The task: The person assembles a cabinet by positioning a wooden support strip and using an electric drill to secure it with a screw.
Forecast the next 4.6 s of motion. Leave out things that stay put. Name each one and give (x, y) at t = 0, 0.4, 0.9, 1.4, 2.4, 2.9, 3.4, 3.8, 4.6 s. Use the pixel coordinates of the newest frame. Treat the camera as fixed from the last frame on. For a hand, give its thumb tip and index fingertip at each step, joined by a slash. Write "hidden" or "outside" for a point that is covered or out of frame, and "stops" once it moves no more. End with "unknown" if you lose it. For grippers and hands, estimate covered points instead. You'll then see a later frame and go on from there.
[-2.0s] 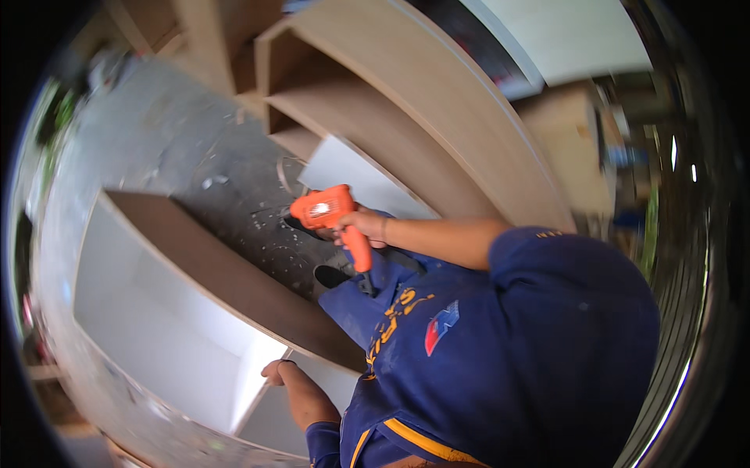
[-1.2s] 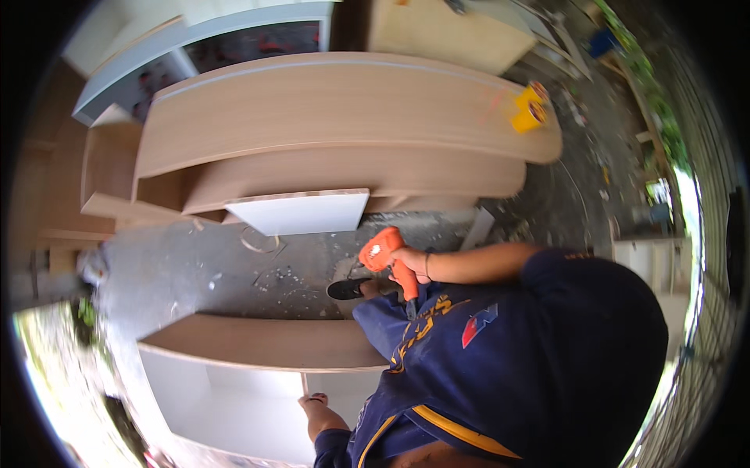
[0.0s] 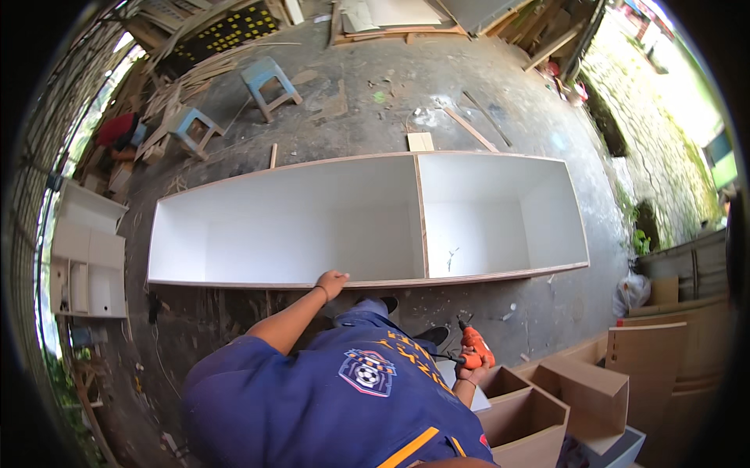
orange corded electric drill: (476, 345) (487, 330) (534, 346) (565, 343) (518, 378) (560, 358) (597, 343) (617, 310) (638, 224)
left hand: (349, 276)/(342, 281) (344, 325)/(338, 337) (430, 315)/(422, 312) (490, 371)/(490, 347) (465, 324)/(454, 314) (459, 313)/(453, 307) (430, 314)/(415, 316) (443, 295)/(431, 306) (530, 282)/(525, 294)
right hand: (487, 355)/(473, 343) (497, 333)/(486, 329) (544, 355)/(541, 341) (568, 352)/(564, 336) (519, 384)/(512, 368) (558, 368)/(554, 355) (601, 353)/(594, 340) (622, 319)/(612, 309) (649, 227)/(636, 226)

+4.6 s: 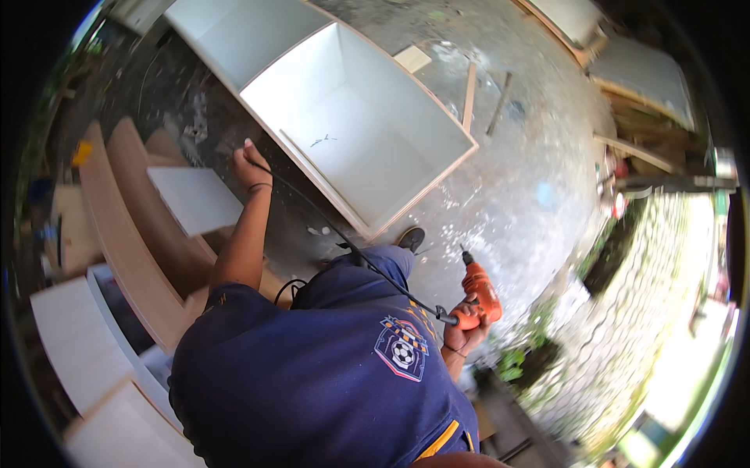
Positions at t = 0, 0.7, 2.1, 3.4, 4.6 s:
orange corded electric drill: (480, 294) (562, 204) (465, 32) hidden hidden
left hand: (250, 141)/(251, 155) (307, 152)/(307, 175) (417, 109)/(408, 106) (419, 105)/(413, 109) (332, 187)/(328, 193)
right hand: (488, 316)/(477, 293) (579, 215)/(569, 208) (471, 29)/(470, 31) (382, 43)/(376, 39) (335, 22)/(319, 10)

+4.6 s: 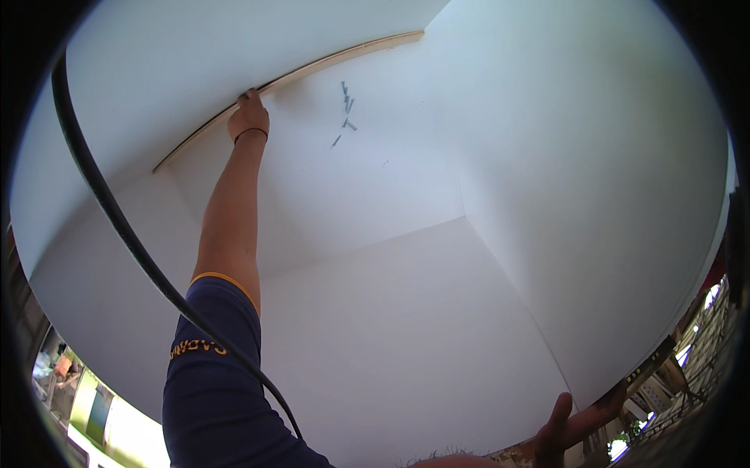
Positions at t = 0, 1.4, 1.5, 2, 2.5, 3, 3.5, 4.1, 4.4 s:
light wooden support strip: (279, 81) (289, 92) (290, 93) (291, 93) (293, 97) (287, 104) (298, 115) (301, 117) (301, 105)
left hand: (257, 109)/(250, 99) (259, 116)/(254, 106) (258, 118)/(254, 112) (261, 112)/(258, 115) (255, 118)/(252, 121) (237, 134)/(233, 126) (261, 145)/(256, 136) (365, 95)/(364, 90) (362, 91)/(362, 85)
right hand: (568, 397)/(620, 374) (570, 388)/(623, 373) (572, 386)/(619, 370) (573, 389)/(620, 371) (577, 387)/(624, 369) (577, 382)/(626, 367) (576, 382)/(623, 365) (560, 393)/(614, 385) (566, 388)/(614, 378)

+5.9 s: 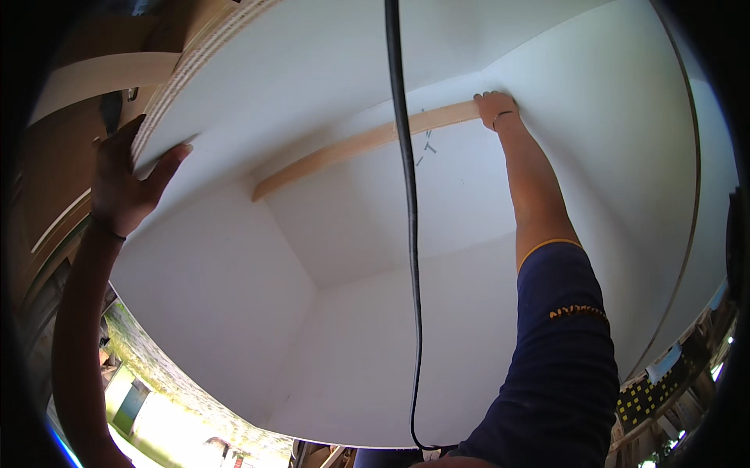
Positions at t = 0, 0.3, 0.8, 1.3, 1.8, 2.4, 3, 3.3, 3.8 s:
light wooden support strip: (375, 137) (372, 135) (378, 157) (393, 219) (401, 296) (392, 332) (436, 317) (420, 334) (397, 372)
left hand: (180, 146)/(171, 127) (176, 141)/(167, 123) (180, 137)/(173, 115) (200, 116)/(179, 82) (338, 289)/(323, 276) (374, 345)/(344, 325) (294, 316)/(289, 327) (290, 335)/(285, 342) (298, 366)/(294, 369)
right hand: (487, 110)/(481, 102) (484, 107)/(481, 100) (494, 148)/(492, 142) (512, 238)/(511, 230) (559, 272)/(550, 266) (549, 306)/(533, 283) (521, 321)/(505, 306) (497, 342)/(507, 317) (508, 352)/(519, 323)

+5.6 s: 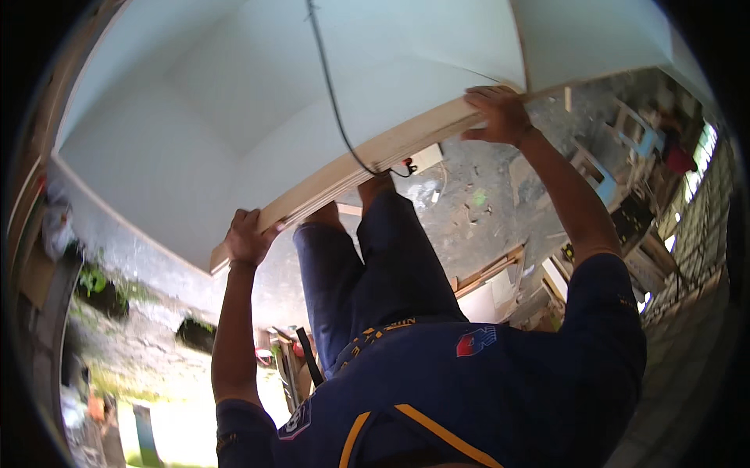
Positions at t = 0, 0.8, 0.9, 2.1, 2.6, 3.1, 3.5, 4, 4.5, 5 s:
light wooden support strip: (363, 157) (349, 164) (358, 160) (382, 145) (382, 144) (378, 142) (374, 146) (373, 147) (381, 146) (381, 140)
left hand: (284, 226)/(261, 212) (279, 223)/(262, 210) (278, 223)/(260, 210) (427, 126)/(420, 107) (427, 131)/(423, 108) (426, 131)/(421, 109) (429, 129)/(423, 115) (432, 129)/(424, 113) (430, 129)/(425, 117) (429, 131)/(424, 111)
right hand: (470, 130)/(472, 99) (480, 123)/(480, 94) (477, 125)/(481, 99) (446, 125)/(457, 105) (517, 19)/(487, 13) (489, 26)/(489, 33) (492, 32)/(497, 34) (507, 32)/(531, 15) (562, 40)/(578, 30) (518, 24)/(550, 12)

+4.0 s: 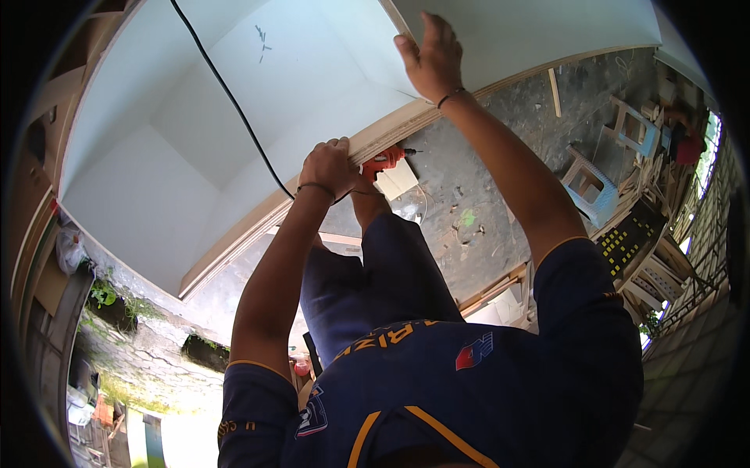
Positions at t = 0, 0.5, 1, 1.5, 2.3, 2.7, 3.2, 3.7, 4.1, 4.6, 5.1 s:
light wooden support strip: (295, 187) (300, 185) (300, 180) (306, 175) (286, 195) (287, 195) (285, 198) (280, 199) (296, 188) (298, 182) (291, 185)
left hand: (352, 161)/(346, 144) (350, 160)/(345, 149) (348, 163)/(344, 143) (348, 163)/(343, 142) (365, 159)/(360, 149) (376, 157)/(359, 148) (207, 295)/(190, 273) (201, 287)/(190, 274) (195, 289)/(186, 278) (201, 289)/(187, 277) (253, 255)/(230, 236)
right hand: (396, 39)/(426, 9) (454, 25)/(483, 6) (399, 26)/outside (443, 20)/(429, 22) (415, 95)/(444, 53) (440, 119)/(430, 91) unknown

